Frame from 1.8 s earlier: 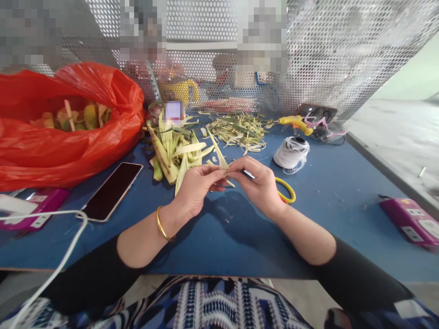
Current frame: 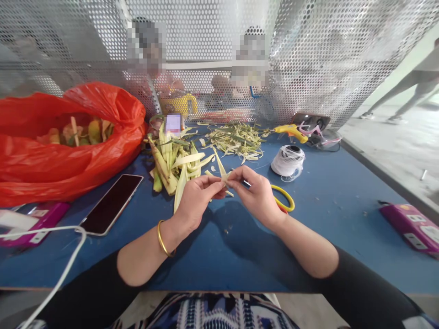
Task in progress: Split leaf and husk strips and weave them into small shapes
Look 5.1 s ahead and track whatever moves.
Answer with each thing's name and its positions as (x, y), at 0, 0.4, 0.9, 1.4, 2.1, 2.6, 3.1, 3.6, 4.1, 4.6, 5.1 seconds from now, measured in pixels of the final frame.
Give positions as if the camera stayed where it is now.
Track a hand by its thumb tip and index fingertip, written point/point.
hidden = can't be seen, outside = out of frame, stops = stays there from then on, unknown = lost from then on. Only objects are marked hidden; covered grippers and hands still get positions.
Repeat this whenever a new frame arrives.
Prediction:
pale green folded husk strip: (222, 171) (221, 171) (223, 173) (222, 173) (227, 172) (226, 173) (229, 177) (230, 178) (227, 173) (231, 177) (227, 173)
right hand: (229, 181)/(230, 183) (228, 181)/(227, 184) (229, 181)/(231, 184) (229, 182)/(228, 185) (228, 181)/(232, 185) (229, 180)/(231, 185) (230, 177)/(233, 183) (252, 159)/(250, 171) (230, 181)/(231, 184) (237, 172)/(240, 179) (236, 172)/(234, 165)

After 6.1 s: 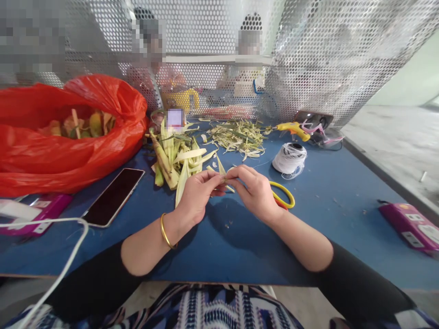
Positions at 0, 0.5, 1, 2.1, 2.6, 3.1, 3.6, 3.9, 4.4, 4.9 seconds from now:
pale green folded husk strip: (222, 170) (224, 172) (230, 172) (227, 167) (227, 158) (228, 165) (225, 156) (218, 160) (233, 179) (244, 195)
scissors with red and yellow handles: (275, 193) (275, 193) (275, 193) (259, 186) (273, 193) (254, 198) (255, 183) (263, 185) (260, 212) (267, 219)
left hand: (227, 176)/(224, 180) (227, 179)/(227, 181) (226, 178)/(226, 181) (227, 168)/(222, 173) (226, 161)/(224, 164) (229, 166)/(225, 169) (228, 156)/(225, 158) (220, 158)/(219, 163) (238, 183)/(235, 184) (251, 203)/(249, 204)
right hand: (228, 179)/(224, 182) (232, 179)/(231, 181) (228, 179)/(230, 178) (278, 202)/(269, 191) (270, 211)/(262, 187) (244, 212)/(246, 195) (244, 190)/(244, 188) (259, 192)/(262, 183) (267, 223)/(269, 221) (245, 195)/(245, 197)

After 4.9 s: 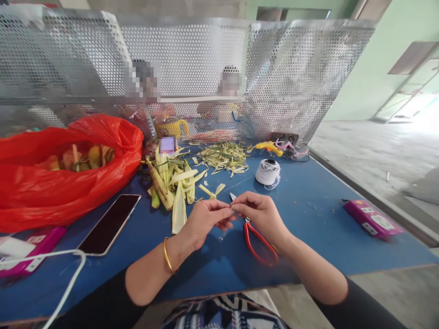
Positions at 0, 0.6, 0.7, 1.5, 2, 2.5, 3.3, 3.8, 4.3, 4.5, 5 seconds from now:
pale green folded husk strip: (230, 206) (227, 207) (227, 207) (222, 200) (220, 202) (219, 201) (219, 203) stops
scissors with red and yellow handles: (251, 227) (251, 227) (251, 227) (251, 227) (246, 220) (262, 218) (250, 213) (250, 220) stops
spool of white thread: (268, 173) (268, 173) (268, 173) (268, 173) (268, 173) (268, 173) (268, 173) (253, 175) (254, 172) stops
left hand: (236, 211)/(235, 213) (236, 210)/(227, 216) (235, 209)/(227, 214) (224, 199)/(225, 203) (223, 202)/(222, 205) (219, 202)/(219, 203) (218, 204)/(220, 206) (218, 203)/(220, 206) (220, 205)/(222, 208) stops
right hand: (231, 205)/(232, 207) (234, 188)/(231, 187) (234, 188)/(231, 187) (236, 202)/(233, 209) (242, 225)/(244, 220) (255, 226)/(256, 221) (240, 218)/(249, 219) (244, 169)/(259, 164) (260, 171)/(249, 161) (249, 185)/(252, 189) (262, 187)/(257, 188)

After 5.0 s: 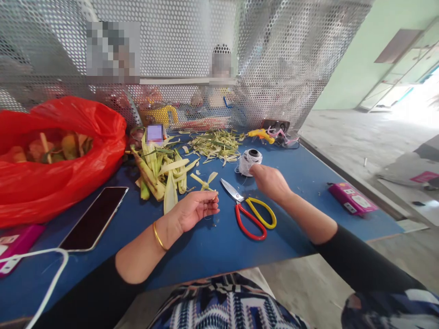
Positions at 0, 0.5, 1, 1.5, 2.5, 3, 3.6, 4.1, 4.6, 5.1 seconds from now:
pale green folded husk strip: (215, 193) (215, 193) (215, 193) (217, 194) (223, 204) (224, 205) (237, 179) (232, 185) (224, 168) (211, 181)
spool of white thread: (250, 162) (264, 170) (266, 170) (262, 171) (276, 163) stops
left hand: (216, 194)/(216, 197) (216, 194)/(216, 197) (215, 193)/(216, 196) (219, 196)/(218, 199) (229, 207)/(226, 211) (229, 208)/(225, 213) (219, 202)/(227, 198) (208, 185)/(203, 183) (211, 172)/(214, 178) (216, 182)/(217, 178)
right hand: (255, 174)/(250, 176) (277, 176)/(272, 175) (222, 174)/(219, 176) (256, 159)/(268, 155) (221, 202)/(219, 204) (222, 204)/(220, 206) (239, 178)/(239, 183) (233, 183)/(233, 188) (223, 168)/(225, 171) (213, 179)/(214, 185)

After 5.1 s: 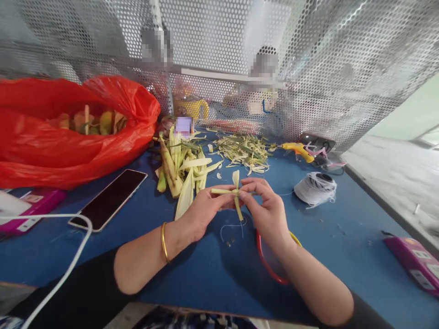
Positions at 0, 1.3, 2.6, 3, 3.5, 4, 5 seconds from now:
pale green folded husk strip: (237, 192) (233, 193) (246, 191) (248, 190) (249, 190) (252, 188) (245, 191)
left hand: (244, 196)/(243, 191) (236, 186)/(238, 192) (244, 198)/(238, 195) (245, 198)/(237, 195) (245, 197)/(237, 196) (248, 201)/(240, 209) (244, 198)/(239, 197)
right hand: (240, 191)/(239, 198) (241, 201)/(232, 202) (244, 192)/(246, 195) (243, 191)/(247, 195) (243, 191)/(251, 193) (246, 189)/(252, 192) (243, 192)/(247, 193)

